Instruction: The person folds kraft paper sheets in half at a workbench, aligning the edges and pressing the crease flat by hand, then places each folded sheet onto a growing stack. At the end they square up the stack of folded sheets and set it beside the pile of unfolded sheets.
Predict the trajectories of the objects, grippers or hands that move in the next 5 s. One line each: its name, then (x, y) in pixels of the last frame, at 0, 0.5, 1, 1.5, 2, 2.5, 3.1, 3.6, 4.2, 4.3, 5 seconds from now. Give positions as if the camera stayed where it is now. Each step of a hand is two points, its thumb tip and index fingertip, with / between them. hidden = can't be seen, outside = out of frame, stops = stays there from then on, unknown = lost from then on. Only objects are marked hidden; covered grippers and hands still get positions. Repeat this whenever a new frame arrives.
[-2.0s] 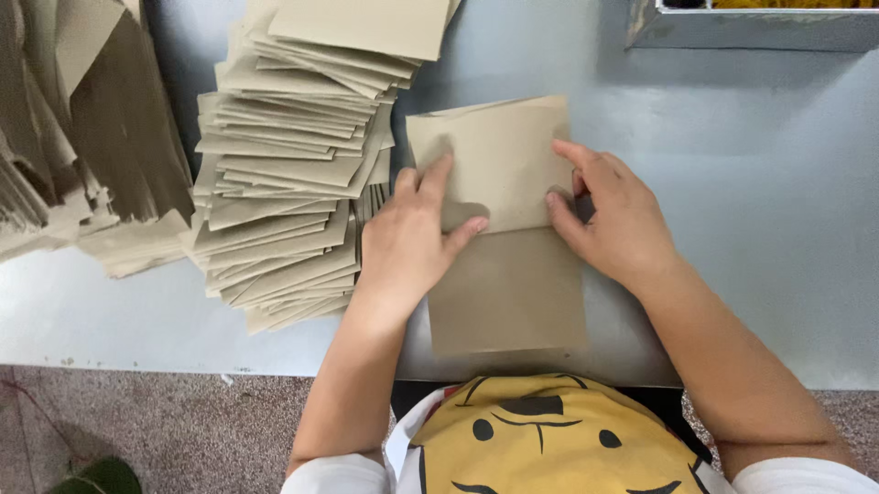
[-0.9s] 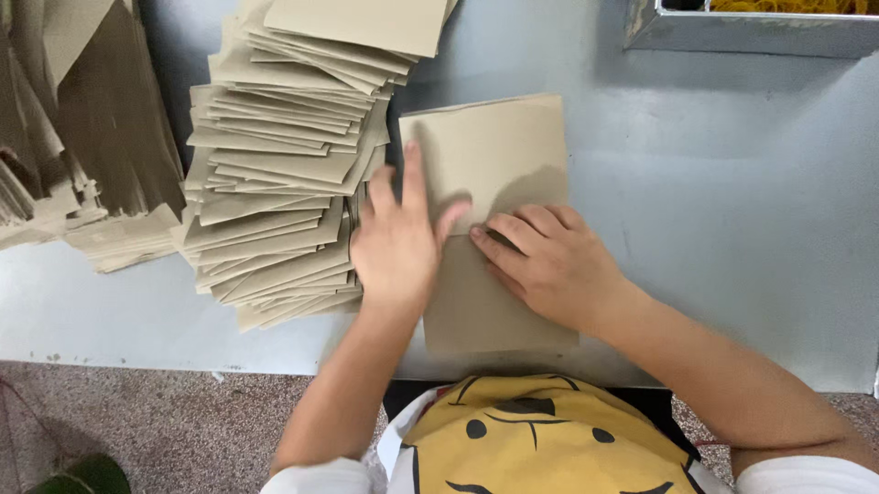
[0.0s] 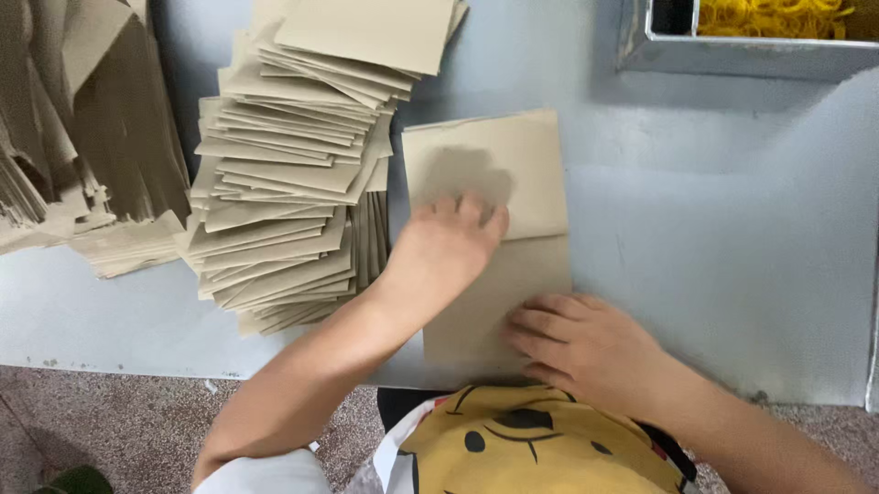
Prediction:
kraft paper sheet: (486, 178) (383, 30) (344, 38) stops
kraft paper sheet: (488, 299) (488, 299) (490, 235) (488, 234) (487, 232) (490, 224) (486, 177) (486, 174) stops
left hand: (473, 240)/(490, 208) (335, 66)/(368, 22) (467, 368)/(467, 342) (468, 371)/(469, 341) (457, 360)/(461, 345) (437, 323)/(450, 287) (448, 209)/(426, 165) (466, 229)/(440, 186) (449, 239)/(421, 194) (439, 243)/(421, 201) (462, 238)/(482, 209)
right hand: (534, 370)/(511, 331) (533, 371)/(515, 329) (536, 352)/(518, 324) (538, 360)/(518, 324) (546, 356)/(519, 323) (568, 326)/(548, 296) (548, 216)/(587, 147) (545, 212)/(555, 177) (521, 275)/(516, 238) (553, 272)/(549, 237) (539, 362)/(525, 326)

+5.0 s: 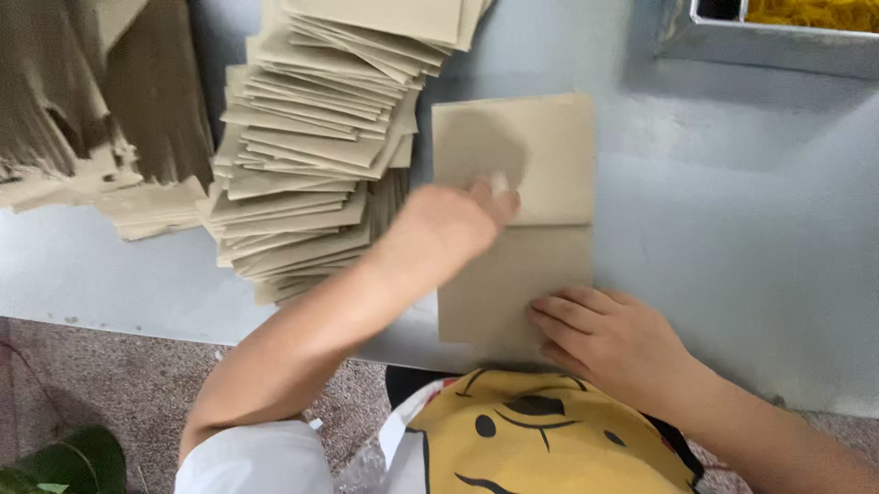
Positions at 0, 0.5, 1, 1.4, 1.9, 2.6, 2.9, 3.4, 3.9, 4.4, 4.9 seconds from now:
kraft paper sheet: (514, 161) (404, 11) (391, 17) (391, 17) (391, 17) (391, 17) (391, 17) (391, 17) (391, 17) (391, 17) hidden
kraft paper sheet: (508, 284) (508, 284) (511, 220) (508, 219) (509, 208) (509, 160) (510, 161) (510, 161) (512, 162) (512, 159) (423, 17)
left hand: (477, 223)/(499, 196) (334, 10)/outside (482, 354)/(487, 320) (482, 350)/(480, 319) (454, 271)/(454, 261) (476, 183)/(456, 151) (485, 210)/(455, 154) (443, 217)/(437, 186) (487, 230)/(497, 209) (493, 226)/(507, 202) (371, 37)/outside
right hand: (546, 352)/(535, 316) (549, 350)/(538, 317) (547, 346)/(532, 310) (551, 351)/(535, 313) (580, 356)/(548, 282) (572, 196)/(604, 140) (502, 258)/(497, 219) (582, 252)/(573, 223) (547, 358)/(536, 326) stops

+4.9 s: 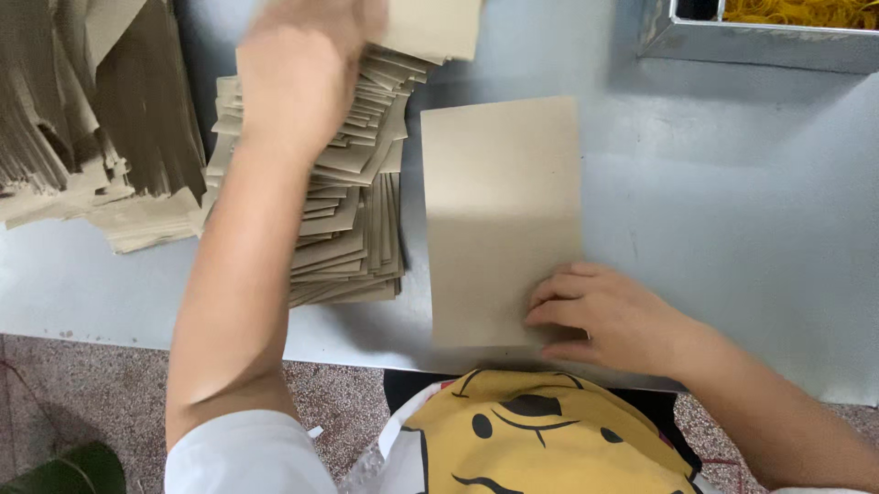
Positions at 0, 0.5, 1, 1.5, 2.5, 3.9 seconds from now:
kraft paper sheet: (412, 25) (391, 28) stops
kraft paper sheet: (503, 222) (503, 220) (503, 216) (505, 218) (502, 203) (500, 162)
left hand: (361, 46)/(382, 0) (482, 353)/(478, 328) (474, 353)/(470, 321) (468, 352)/(471, 325) (447, 296)/(449, 276) (466, 219)/(454, 169)
right hand: (548, 355)/(538, 324) (548, 359)/(533, 322) (551, 354)/(532, 321) (552, 355)/(531, 320) (560, 349)/(542, 295) (491, 270)/(482, 223)

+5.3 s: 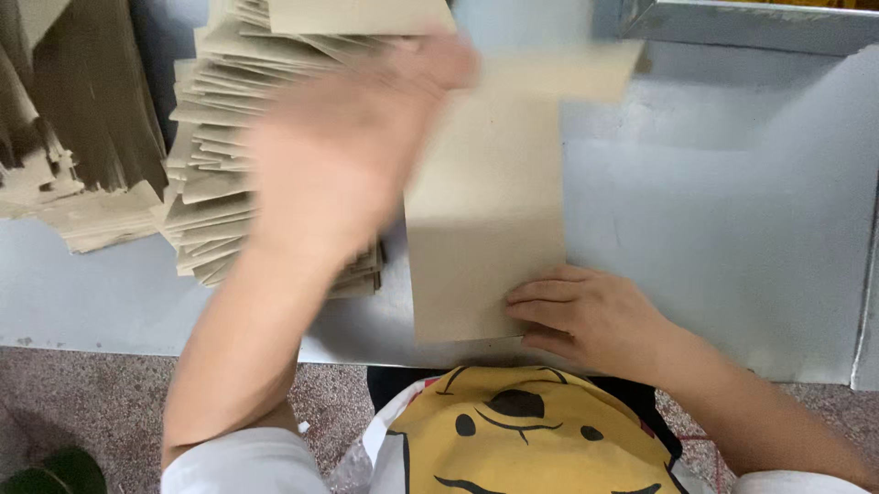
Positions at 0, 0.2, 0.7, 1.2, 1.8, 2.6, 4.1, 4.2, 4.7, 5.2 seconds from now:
kraft paper sheet: (529, 71) (393, 12) (353, 3) (353, 3) (353, 3) (353, 3) (353, 3) (353, 3) hidden hidden
kraft paper sheet: (488, 220) (488, 220) (486, 202) (489, 209) (482, 149) (483, 151) (485, 153) (485, 152) (386, 11) (354, 3)
kraft paper sheet: hidden hidden hidden hidden (478, 279) (478, 279) (478, 279) (478, 279) (478, 279) (483, 187)
left hand: (402, 131)/(441, 78) (329, 31)/outside (458, 319)/(453, 298) (409, 294)/(436, 262) (426, 179)/(417, 150) (443, 215)/(420, 161) (457, 219)/(482, 188) (464, 216)/(490, 183) (360, 60)/(363, 20) (437, 266)/(441, 230)
right hand: (526, 341)/(516, 311) (532, 340)/(517, 307) (535, 331)/(518, 305) (573, 299)/(546, 274) (550, 184)/(584, 125) (499, 264)/(494, 216) (535, 342)/(521, 321) (535, 344)/(521, 322) (545, 351)/(520, 320) (549, 264)/(553, 202)

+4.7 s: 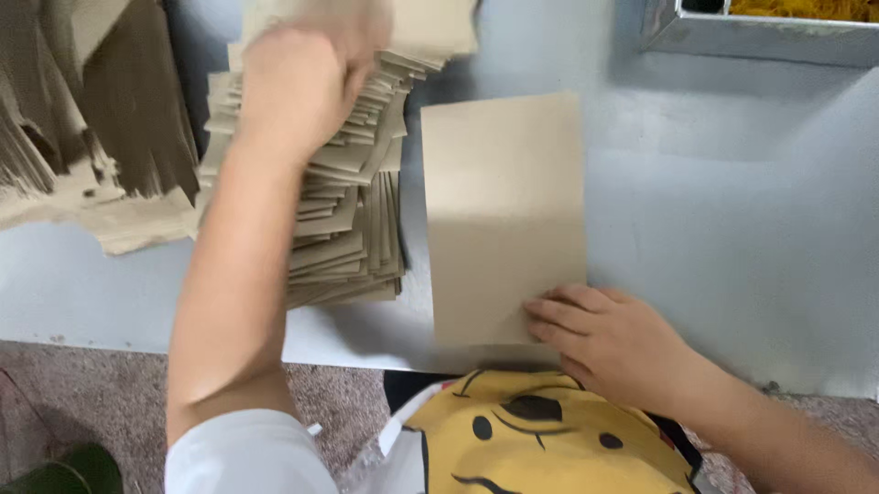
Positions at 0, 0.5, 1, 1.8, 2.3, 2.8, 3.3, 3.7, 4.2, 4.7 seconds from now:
kraft paper sheet: (412, 25) (381, 17) (381, 17) (381, 17) (381, 17) (381, 17) hidden hidden hidden hidden
kraft paper sheet: (504, 220) (504, 199) (503, 159) (503, 162) (506, 162) (540, 107) (373, 16) stops
kraft paper sheet: hidden (510, 290) (510, 290) (510, 290) (510, 290) (510, 290) (510, 290) (504, 218) (504, 217) (504, 207)
left hand: (385, 71)/(389, 34) (454, 273)/(459, 237) (446, 186)/(417, 144) (446, 226)/(440, 177) (477, 232)/(487, 203) (426, 151)/(448, 113) (398, 193)/(412, 161) (470, 342)/(477, 320) (470, 345)/(473, 325) (447, 275)/(446, 260)
right hand: (562, 359)/(537, 328) (567, 272)/(571, 211) (565, 201)/(600, 135) (533, 268)/(533, 224) (545, 357)/(538, 321) (549, 359)/(538, 319) (554, 360)/(538, 319) (555, 351)/(535, 319) (559, 349)/(538, 313) (569, 356)/(547, 302)

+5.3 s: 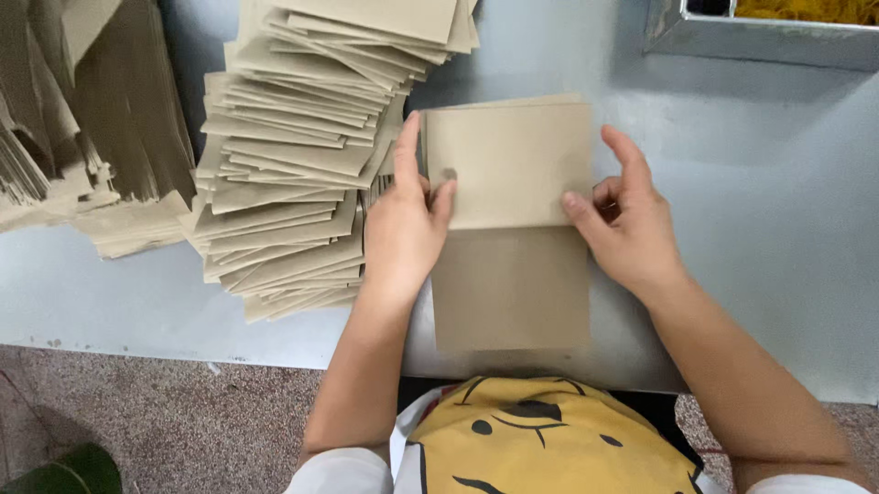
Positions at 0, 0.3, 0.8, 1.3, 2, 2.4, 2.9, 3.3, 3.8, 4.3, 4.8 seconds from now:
kraft paper sheet: (508, 165) (506, 163) (505, 164) (506, 165) (398, 28) (365, 18) stops
kraft paper sheet: (511, 290) (511, 290) (511, 290) (511, 290) (511, 290) (504, 216) (503, 224) (502, 221) (507, 170) (503, 161) (502, 156)
left hand: (449, 190)/(419, 143) (449, 179)/(443, 154) (464, 217)/(437, 163) (466, 240)/(469, 201) (319, 32)/(332, 29) (480, 343)/(474, 300) (482, 341)/(490, 319) (456, 319)/(473, 297) (447, 217)/(393, 146) (450, 196)/(449, 170) (471, 224)/(447, 171)
right hand: (571, 201)/(605, 139) (562, 197)/(594, 139) (514, 271)/(514, 226) (560, 331)/(559, 301) (556, 348)/(543, 322) (558, 337)/(556, 325) (560, 356)/(548, 321) (571, 351)/(551, 326) (581, 214)/(603, 156) (566, 189)/(598, 130) (489, 291)/(484, 226)

